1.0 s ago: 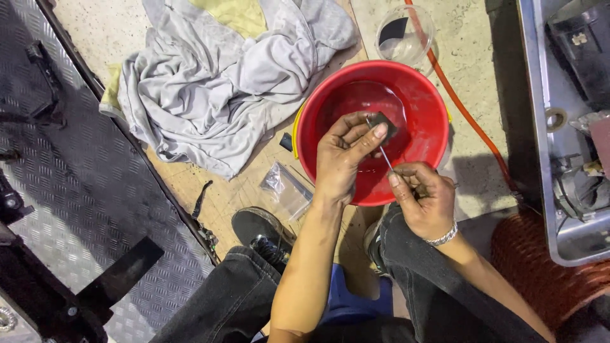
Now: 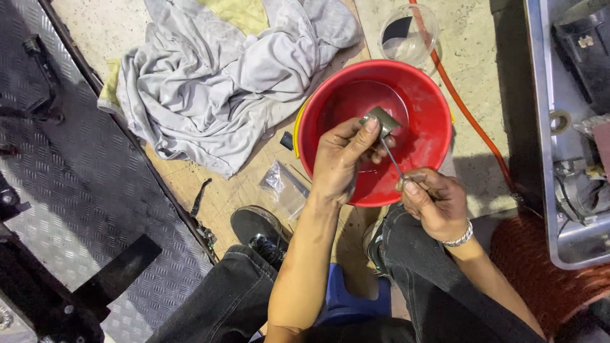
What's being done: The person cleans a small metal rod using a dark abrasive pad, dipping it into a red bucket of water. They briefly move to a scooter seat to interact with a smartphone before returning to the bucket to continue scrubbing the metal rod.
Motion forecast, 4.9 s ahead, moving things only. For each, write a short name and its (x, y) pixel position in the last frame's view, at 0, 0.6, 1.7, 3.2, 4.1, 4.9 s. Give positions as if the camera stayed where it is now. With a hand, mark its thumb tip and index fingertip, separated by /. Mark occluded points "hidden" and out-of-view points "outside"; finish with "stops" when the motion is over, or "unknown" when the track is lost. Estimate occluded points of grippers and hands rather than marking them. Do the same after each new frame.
dark abrasive pad: (384, 122) (372, 121) (393, 135) (389, 142) (387, 148) (383, 142)
thin metal rod: (391, 156) (381, 155) (398, 160) (401, 165) (399, 167) (396, 163)
left hand: (378, 123)/(383, 129) (372, 124)/(369, 132) (391, 136)/(382, 131) (394, 142)/(384, 134) (400, 146)/(388, 137) (395, 140)/(383, 136)

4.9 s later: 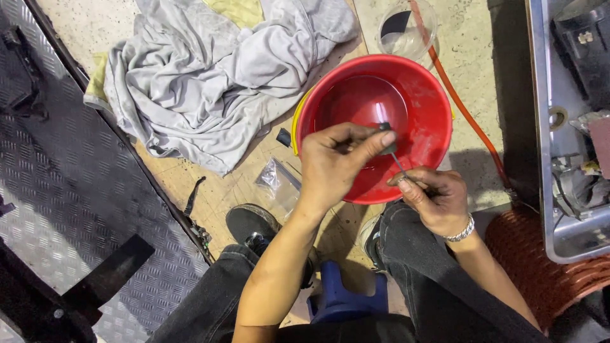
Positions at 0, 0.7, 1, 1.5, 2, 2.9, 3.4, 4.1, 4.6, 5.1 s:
dark abrasive pad: (386, 139) (388, 150) (389, 149) (393, 142) (392, 147) (380, 140) (372, 135) (384, 136) (396, 154) (390, 133)
thin metal rod: (396, 161) (397, 166) (398, 166) (401, 165) (402, 167) (390, 160) (384, 156) (394, 158) stops
left hand: (398, 138)/(385, 134) (399, 145)/(386, 141) (399, 145)/(388, 139) (393, 147)/(387, 133) (388, 147)/(384, 139) (380, 138)/(375, 135) (370, 134)/(365, 130) (378, 133)/(375, 130) (393, 154)/(387, 150) (385, 132)/(381, 128)

